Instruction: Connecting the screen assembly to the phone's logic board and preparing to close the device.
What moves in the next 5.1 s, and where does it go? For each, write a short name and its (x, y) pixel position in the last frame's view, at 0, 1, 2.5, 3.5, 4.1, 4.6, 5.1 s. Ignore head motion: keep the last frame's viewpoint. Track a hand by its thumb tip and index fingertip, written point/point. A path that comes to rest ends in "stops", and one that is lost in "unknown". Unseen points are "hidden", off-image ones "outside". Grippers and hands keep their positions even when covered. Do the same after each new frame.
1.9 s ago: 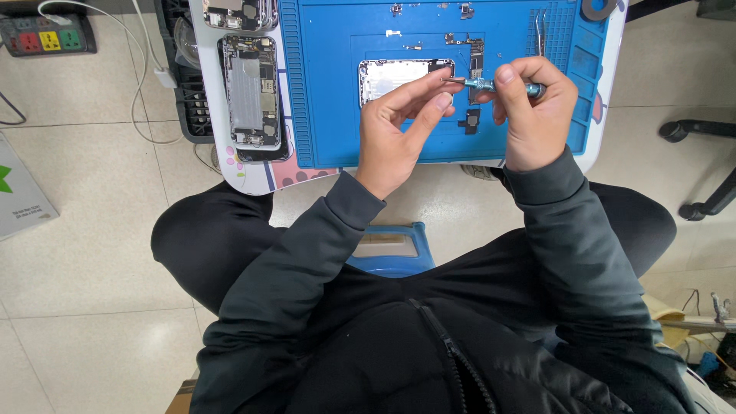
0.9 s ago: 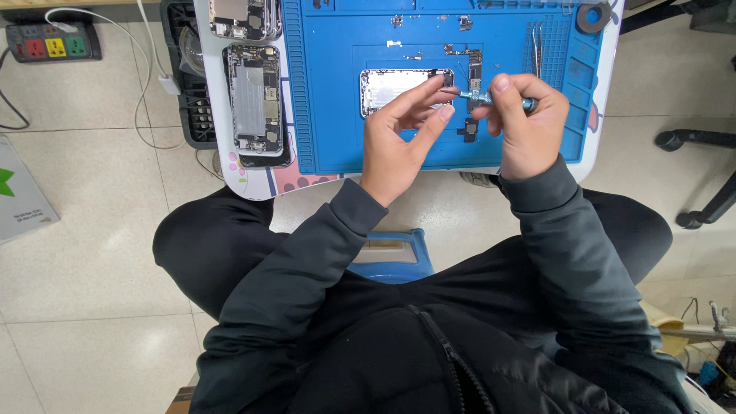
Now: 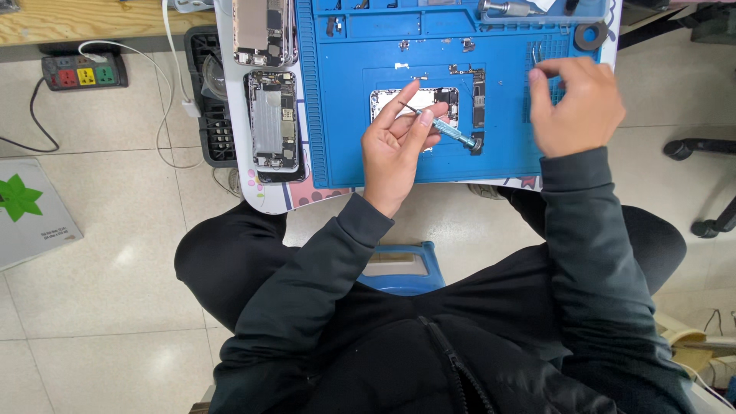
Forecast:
blue precision screwdriver: (444, 127) (448, 131) (466, 158) (417, 109) (378, 82) (388, 85) (391, 86)
metal tweezers: (537, 62) (581, 83) (500, 129) (521, 129) (401, 180) stops
left hand: (430, 117)/(417, 81) (437, 121)/(425, 85) (461, 145)/(457, 107) (410, 103)/(402, 72) (360, 87)/(345, 60) (375, 93)/(361, 66) (378, 94)/(362, 65)
right hand: (533, 73)/(535, 73) (577, 79)/(579, 78) (458, 125)/(464, 118) (482, 119)/(489, 114) (388, 173)/(388, 165) (386, 168)/(383, 166) (384, 169)/(383, 165)

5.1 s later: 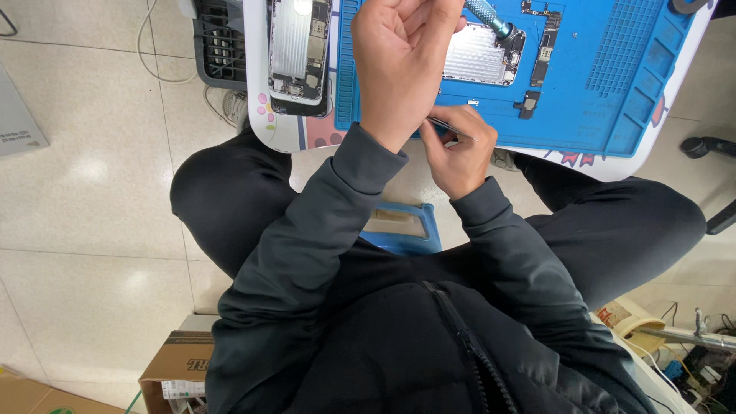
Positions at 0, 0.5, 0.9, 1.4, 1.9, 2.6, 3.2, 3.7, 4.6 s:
blue precision screwdriver: (476, 6) (475, 9) (477, 11) (476, 14) (478, 12) (487, 10) (523, 44) (541, 55) (563, 66)
metal tweezers: (449, 127) (450, 128) (449, 127) (448, 129) (449, 127) (619, 73) (606, 63) stops
left hand: (456, 14)/outside (457, 16)/outside (460, 16)/outside (459, 14)/outside (460, 15)/outside outside (520, 26)/outside (530, 45)/(534, 16) (492, 87)/(496, 68)
right hand: (423, 117)/(422, 112) (424, 118)/(422, 114) (423, 116)/(423, 114) (422, 116)/(421, 114) (422, 117)/(422, 113) (622, 83)/(632, 57) (604, 93)/(630, 63) (546, 73)/(539, 60) (556, 57)/(561, 60)

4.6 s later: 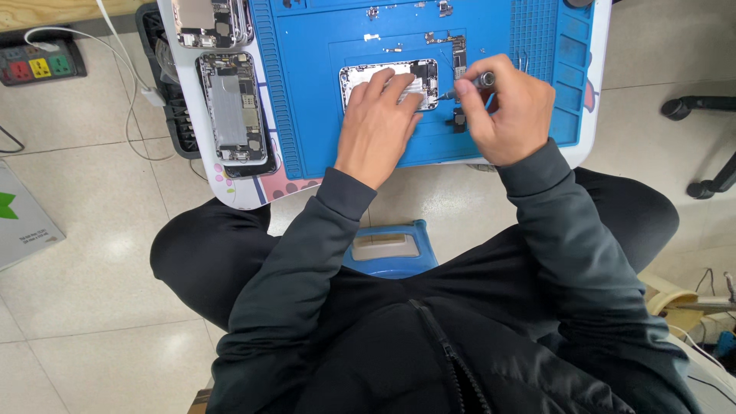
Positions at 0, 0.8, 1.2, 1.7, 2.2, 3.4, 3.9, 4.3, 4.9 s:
blue precision screwdriver: (469, 86) (455, 98) (438, 94) (443, 99) (452, 99) (451, 101) (444, 110) (449, 101) (447, 107)
left hand: (419, 114)/(419, 98) (401, 116)/(419, 101) stops
right hand: (460, 80)/(467, 81) (449, 93)/(452, 72) (432, 89)/(428, 76) (437, 94)/(436, 79) (445, 91)/(440, 76) (451, 94)/(448, 101) (444, 102)/(443, 107) (437, 99)/(442, 91) (451, 102)/(442, 99)

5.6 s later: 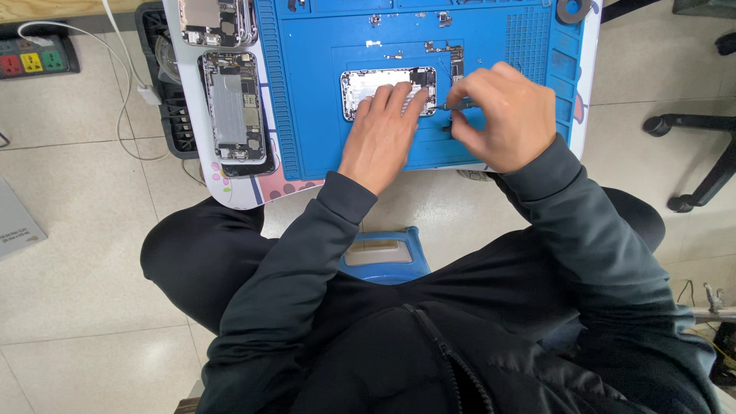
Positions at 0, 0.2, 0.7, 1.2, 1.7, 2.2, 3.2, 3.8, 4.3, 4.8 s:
blue precision screwdriver: (469, 103) (478, 98) (494, 102) (482, 98) (482, 95) (484, 95) (454, 113) (450, 112) (403, 76) (398, 80)
metal tweezers: (517, 68) (517, 68) (517, 68) (517, 68) (517, 68) (517, 68) (517, 68) (520, 88) (527, 83) (562, 91)
left hand: (408, 122)/(422, 90) (414, 115)/(415, 89) (444, 122)/(443, 82) (443, 121)/(444, 79) (445, 126)/(442, 79) (447, 127)/(440, 79) (435, 113)/(443, 96) (427, 107)/(406, 59) (378, 79)/(347, 34) (371, 83)/(341, 38)
right hand: (460, 109)/(454, 102) (466, 103)/(469, 92) (490, 100)/(510, 97) (483, 96)/(500, 95) (485, 94)/(499, 94) (484, 94)/(498, 94) (466, 115)/(469, 105) (508, 90)/(529, 82) (522, 86)/(533, 94) (539, 76)/(546, 77)

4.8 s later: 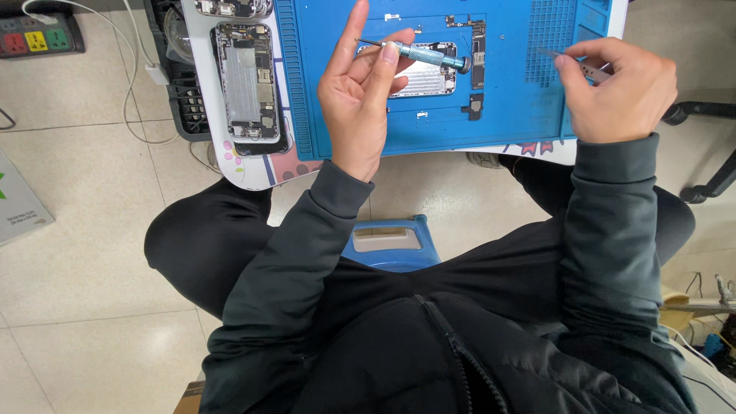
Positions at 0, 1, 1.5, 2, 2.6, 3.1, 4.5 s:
blue precision screwdriver: (419, 53) (476, 103) (466, 100) (467, 102) (408, 51) (353, 33) (350, 44)
metal tweezers: (587, 69) (532, 90) (506, 100) (506, 100) (493, 130) (411, 145) (402, 139)
left hand: (391, 55)/(359, 7) (459, 99)/(450, 48) (461, 103)/(458, 54) (463, 103)/(461, 54) (409, 52)/(393, 5) (372, 35)/(364, 10) (380, 40)/(378, 20)
right hand: (563, 53)/(570, 54) (502, 90)/(510, 79) (474, 97)/(478, 86) (473, 95)/(475, 87) (462, 124)/(463, 117) (391, 144)/(387, 139) (386, 137)/(382, 130)

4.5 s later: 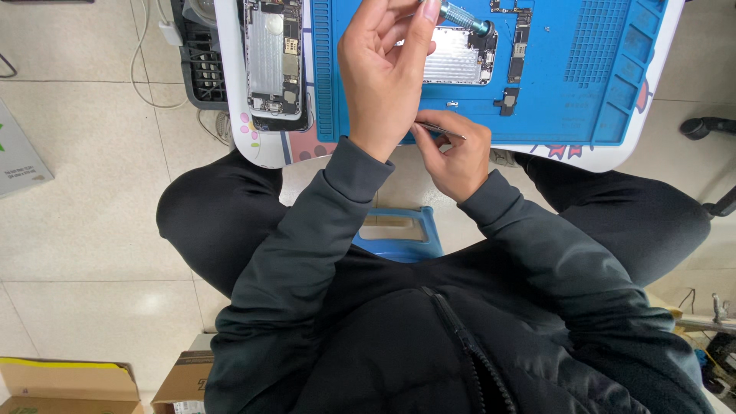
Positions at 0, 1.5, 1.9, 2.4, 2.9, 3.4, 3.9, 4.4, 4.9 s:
blue precision screwdriver: (451, 13) (493, 22) (500, 38) (649, 16) (652, 21) (653, 27) (655, 36) stops
metal tweezers: (437, 129) (603, 53) (649, 45) stops
silver phone housing: (445, 55) (445, 55) (445, 55) (445, 55) (445, 55) (445, 55) (441, 52) (466, 36) (484, 124)
left hand: (431, 17)/outside (466, 15)/(463, 1) (474, 28)/(476, 11) (492, 44)/(493, 42) (475, 33)/(488, 35) (423, 3)/(430, 25) (419, 11)/(424, 36) (445, 29)/(433, 41) (487, 109)/(494, 88)
right hand: (414, 124)/(411, 116) (577, 69)/(596, 37) (585, 54)/(573, 38) (627, 18)/(634, 15) (640, 28)/(644, 44) outside/(659, 21) (474, 22)/(477, 15) (495, 1)/(506, 6) (502, 82)/(498, 79)

